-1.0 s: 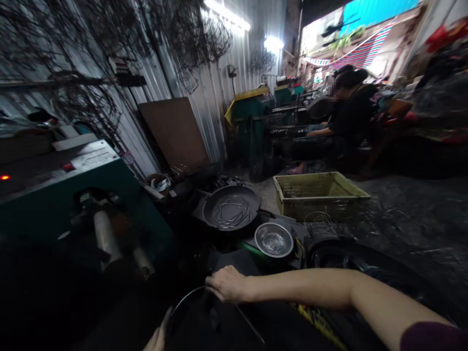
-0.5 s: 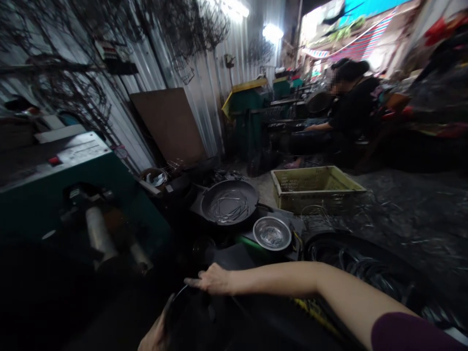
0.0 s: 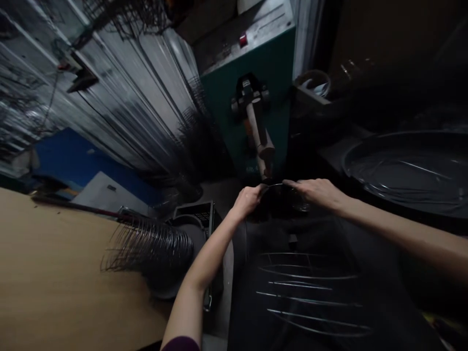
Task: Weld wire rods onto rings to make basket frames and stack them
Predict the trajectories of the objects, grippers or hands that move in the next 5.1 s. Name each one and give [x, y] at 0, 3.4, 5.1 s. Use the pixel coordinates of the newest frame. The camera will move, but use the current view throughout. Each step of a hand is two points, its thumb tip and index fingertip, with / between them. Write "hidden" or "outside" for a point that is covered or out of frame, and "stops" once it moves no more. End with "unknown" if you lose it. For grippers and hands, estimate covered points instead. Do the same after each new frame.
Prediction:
round wire basket frame: [307, 292] [307, 292] [290, 192]
left hand: [266, 192]/[269, 189] [235, 211]/[239, 206] [243, 197]/[248, 198]

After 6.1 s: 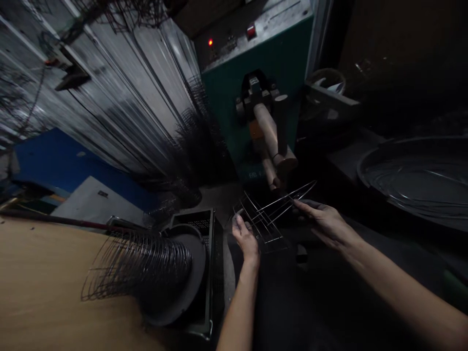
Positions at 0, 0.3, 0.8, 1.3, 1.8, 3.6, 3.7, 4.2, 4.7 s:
round wire basket frame: [269, 214] [268, 213] [266, 211] [271, 210] [269, 213] [280, 219] [280, 218] [268, 216] [265, 213]
short wire rod: [292, 202] [289, 201] [286, 194] hidden hidden hidden hidden hidden hidden
left hand: [237, 214]/[241, 213] [238, 213]/[242, 211] [237, 205]/[243, 203] [235, 202]/[242, 200] [237, 207]/[243, 205] [241, 216]/[246, 218] [241, 216]/[245, 218] [235, 214]/[241, 216] [235, 210]/[241, 212]
right hand: [289, 200]/[293, 202] [287, 202]/[291, 202] [287, 196]/[291, 194] [298, 196]/[300, 198] [280, 222]/[284, 226] unknown

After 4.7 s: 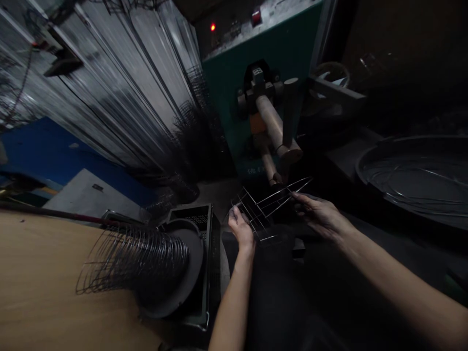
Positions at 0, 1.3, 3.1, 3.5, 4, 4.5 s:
round wire basket frame: hidden hidden outside [63, 317] [36, 290] [233, 245]
left hand: [235, 205]/[240, 206] [231, 194]/[238, 196] unknown
right hand: [288, 193]/[294, 195] [338, 213]/[338, 211] unknown

